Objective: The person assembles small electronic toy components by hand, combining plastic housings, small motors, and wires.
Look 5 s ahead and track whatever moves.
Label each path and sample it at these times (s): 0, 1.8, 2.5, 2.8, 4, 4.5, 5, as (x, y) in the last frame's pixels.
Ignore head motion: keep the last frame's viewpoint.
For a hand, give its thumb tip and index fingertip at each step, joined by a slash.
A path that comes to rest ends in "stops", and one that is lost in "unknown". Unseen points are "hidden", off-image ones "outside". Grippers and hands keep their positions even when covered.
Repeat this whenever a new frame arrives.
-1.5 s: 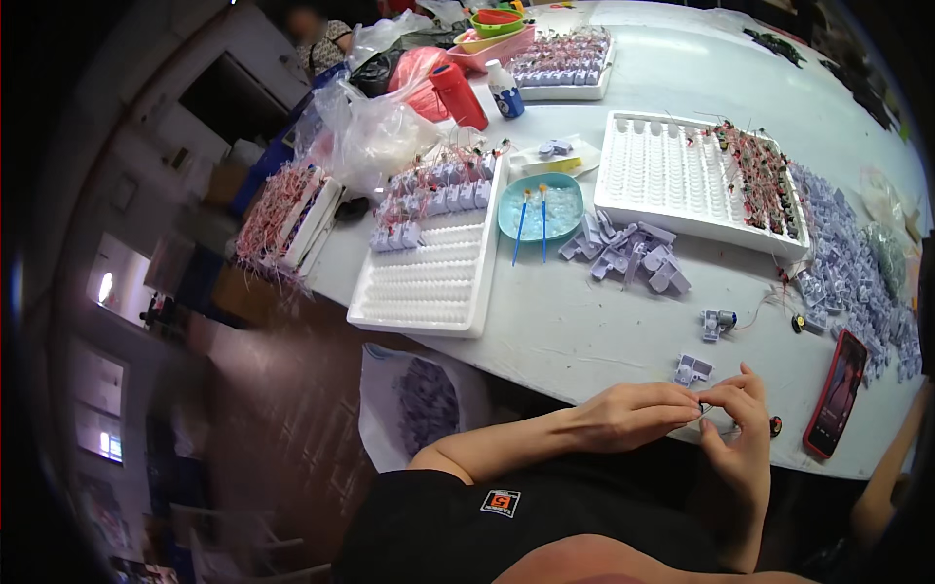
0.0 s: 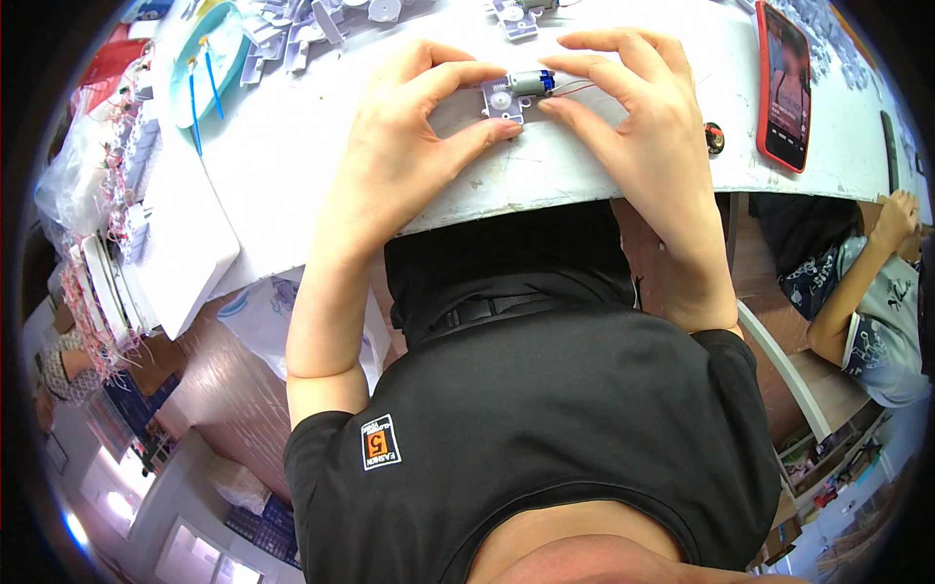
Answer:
blue paintbrush: hidden (154, 73) (129, 105) (150, 86) (154, 137) (148, 158) (155, 184)
left hand: (507, 129)/(498, 75) (108, 91)/(108, 84) (111, 109)/(120, 101) (138, 92)/(137, 94) (160, 144)/(151, 138) (150, 171)/(139, 162) (175, 177)/(160, 174)
right hand: (556, 100)/(547, 61) (611, 111)/(579, 88) (609, 113)/(577, 87) (614, 108)/(584, 80) (609, 112)/(579, 84) (613, 104)/(584, 81) (607, 111)/(577, 83)

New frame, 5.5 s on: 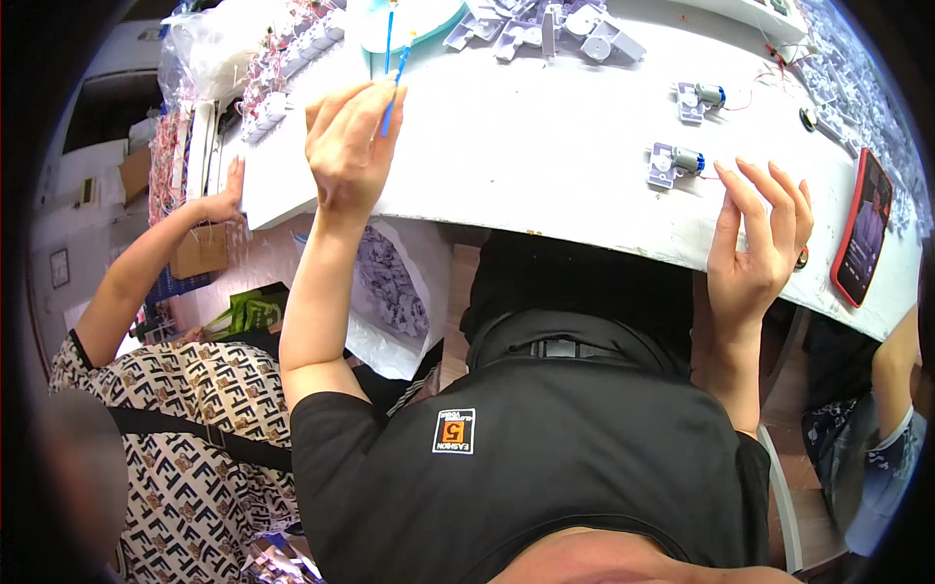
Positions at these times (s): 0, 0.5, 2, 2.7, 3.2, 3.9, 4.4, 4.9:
motor gearbox housing with wires: (673, 164) (673, 164) (647, 142) (648, 144) (655, 146) (667, 151) stops
motor gearbox housing with wires: (698, 99) (698, 99) (698, 99) (698, 99) (698, 99) (694, 99) (693, 95) (677, 86)
blue paintbrush: (396, 85) (369, 58) (646, 62) (638, 186) (650, 200) (639, 8) (666, 99) (709, 50)
left hand: (399, 97)/(391, 88) (284, 88)/(295, 79) (629, 67)/(649, 46) (620, 201)/(655, 183) (638, 202)/(656, 189) (629, 9)/outside (664, 97)/(678, 84) (734, 23)/(730, 10)
right hand: (731, 196)/(720, 166) (727, 199)/(721, 170) (679, 158)/(672, 130) (681, 162)/(674, 135) unknown

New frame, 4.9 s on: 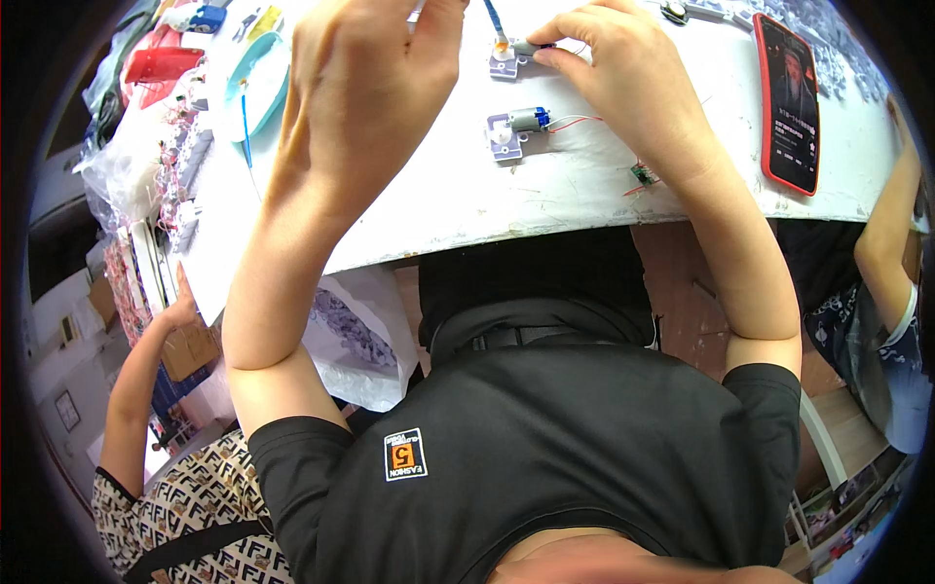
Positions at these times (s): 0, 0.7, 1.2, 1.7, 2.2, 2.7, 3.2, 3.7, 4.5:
motor gearbox housing with wires: (511, 55) (517, 52) (515, 53) (516, 54) (522, 55) (531, 57) (531, 57) (531, 57) (523, 53)
blue paintbrush: (492, 18) (442, 75) (416, 55) (391, 31) (394, 37) (166, 123) (267, 122) stops
left hand: outside (434, 80)/(439, 58) (412, 65)/(408, 40) (351, 29)/(358, 17) (351, 34)/(358, 24) (156, 160)/(148, 149) (222, 166)/(223, 132) (415, 49)/(446, 14) (470, 79)/(492, 46)
right hand: (557, 54)/(560, 46) (550, 52)/(547, 35) (550, 53)/(545, 35) (552, 52)/(545, 35) (557, 54)/(551, 38) (586, 67)/(578, 49) (623, 131)/(619, 109) (600, 110)/(588, 86) (599, 67)/(603, 61)

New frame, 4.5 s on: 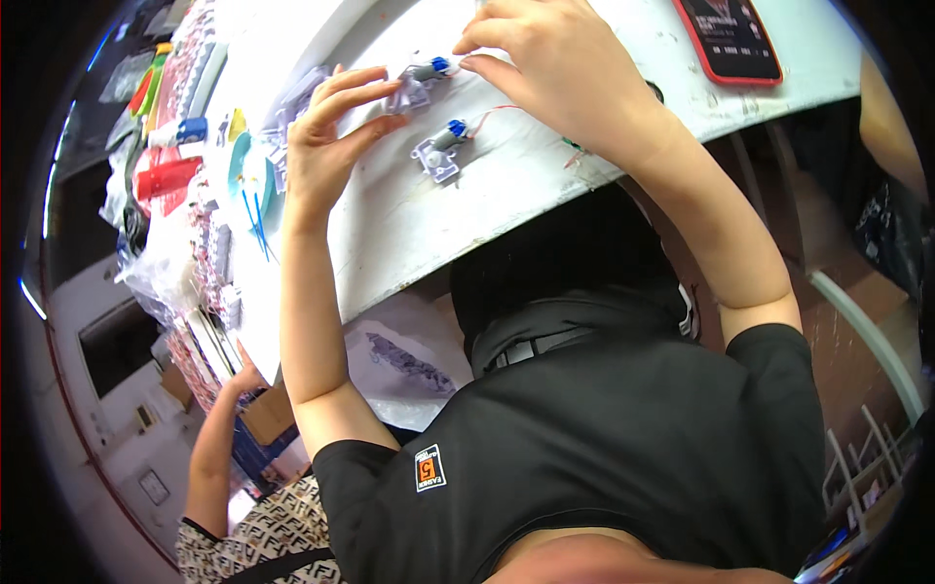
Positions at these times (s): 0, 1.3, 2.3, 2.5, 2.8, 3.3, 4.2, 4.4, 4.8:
lavender plastic housing cover: (399, 96) (406, 91) (417, 89) (419, 90) (417, 83) (419, 87) hidden hidden hidden
lavender plastic housing cover: hidden hidden hidden hidden hidden hidden (382, 132) (398, 144) (410, 159)
left hand: (395, 123)/(395, 87) (398, 119)/(410, 88) (407, 115)/(418, 85) (408, 117)/(421, 88) (412, 114)/(426, 86) (402, 110)/(409, 74) (395, 131)/(371, 89) (413, 152)/(389, 114) (398, 191)/(381, 155)
right hand: (474, 62)/(480, 54) (469, 70)/(461, 60) (465, 78)/(467, 65) (458, 68)/(460, 55) (462, 74)/(455, 65) (472, 56)/(450, 61) (427, 138)/(404, 102) (424, 132)/(414, 107) (423, 133)/(413, 113)

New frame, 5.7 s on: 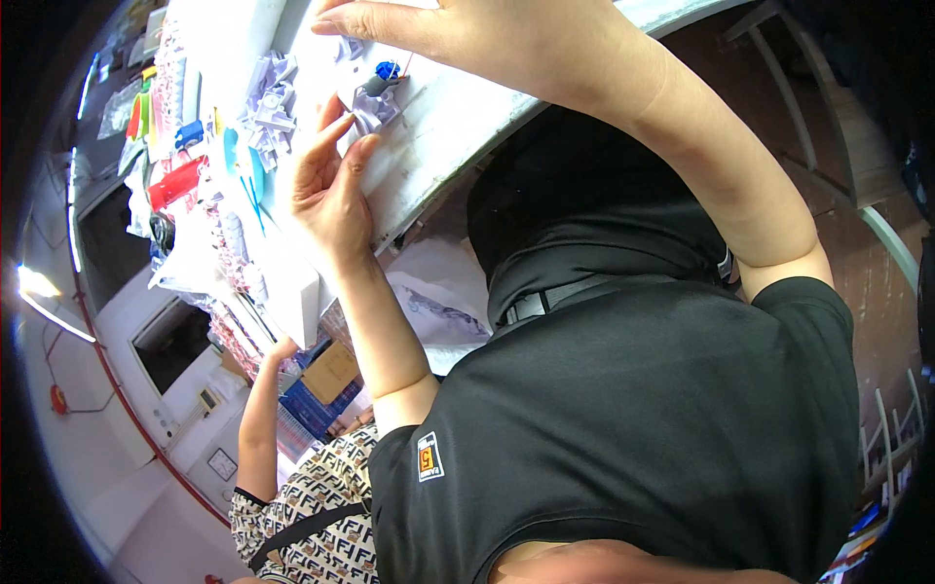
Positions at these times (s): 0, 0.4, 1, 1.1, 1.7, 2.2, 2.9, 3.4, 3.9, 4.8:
motor gearbox housing with wires: (378, 93) (378, 93) (390, 108) (390, 106) (396, 95) (397, 83) (343, 136) (291, 199) (250, 233) (175, 327)
lavender plastic housing cover: (367, 114) (371, 111) (382, 107) (383, 104) (389, 94) (388, 85) (337, 139) (289, 201) (250, 236) (175, 331)
left hand: (360, 141)/(338, 118) (366, 141)/(345, 116) (392, 137)/(390, 120) (398, 137)/(393, 121) (415, 129)/(404, 104) (404, 108)/(364, 80) (345, 182)/(288, 164) (308, 219)/(274, 220) (249, 265)/(247, 244) (180, 338)/(168, 326)
right hand: (338, 19)/(345, 1) (335, 30)/(342, 12) (438, 59)/(383, 70) (430, 74)/(383, 77) (430, 78)/(401, 71) (421, 76)/(397, 58) (367, 133)/(322, 131) (315, 200)/(282, 187) (264, 215)/(234, 226) (174, 330)/(165, 317)

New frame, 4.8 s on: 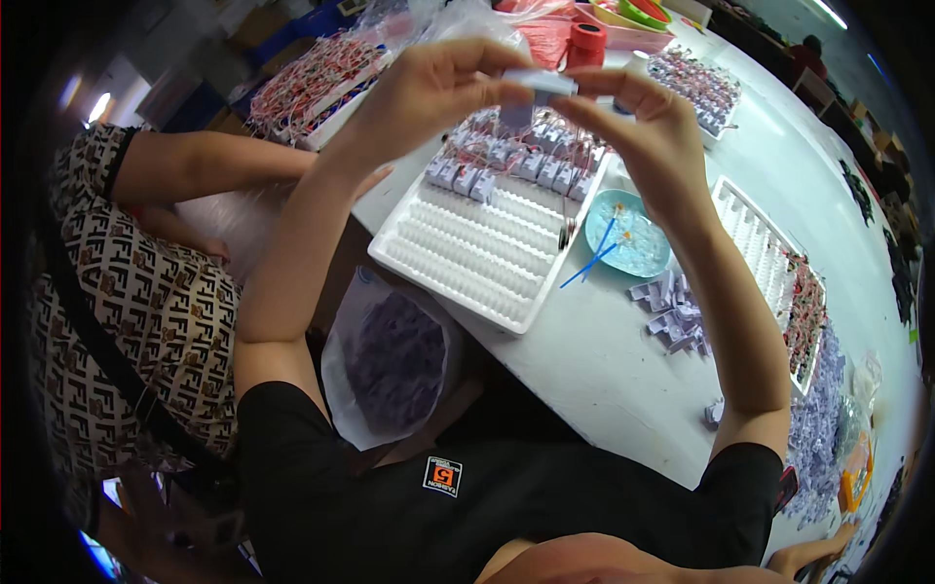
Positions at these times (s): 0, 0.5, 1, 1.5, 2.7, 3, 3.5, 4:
motor gearbox housing with wires: (535, 93) (471, 102) hidden hidden (455, 231) (459, 233) (472, 242) (475, 245)
lavender plastic housing cover: (529, 91) (470, 101) hidden hidden (451, 220) (455, 223) (468, 233) (470, 237)
left hand: (513, 94)/(529, 68) (487, 75)/(491, 94) (523, 57)/(519, 56) (547, 53)/(527, 56) (451, 236)/(440, 221) (457, 241)/(446, 226) (464, 253)/(451, 236) (468, 254)/(453, 239)
right hand: (553, 109)/(560, 86) (491, 119)/(492, 87) (553, 214)/(515, 189) (528, 230)/(518, 211) (520, 185)/(511, 178) (518, 181)/(504, 177) (514, 171)/(506, 169) (506, 174)/(503, 167)

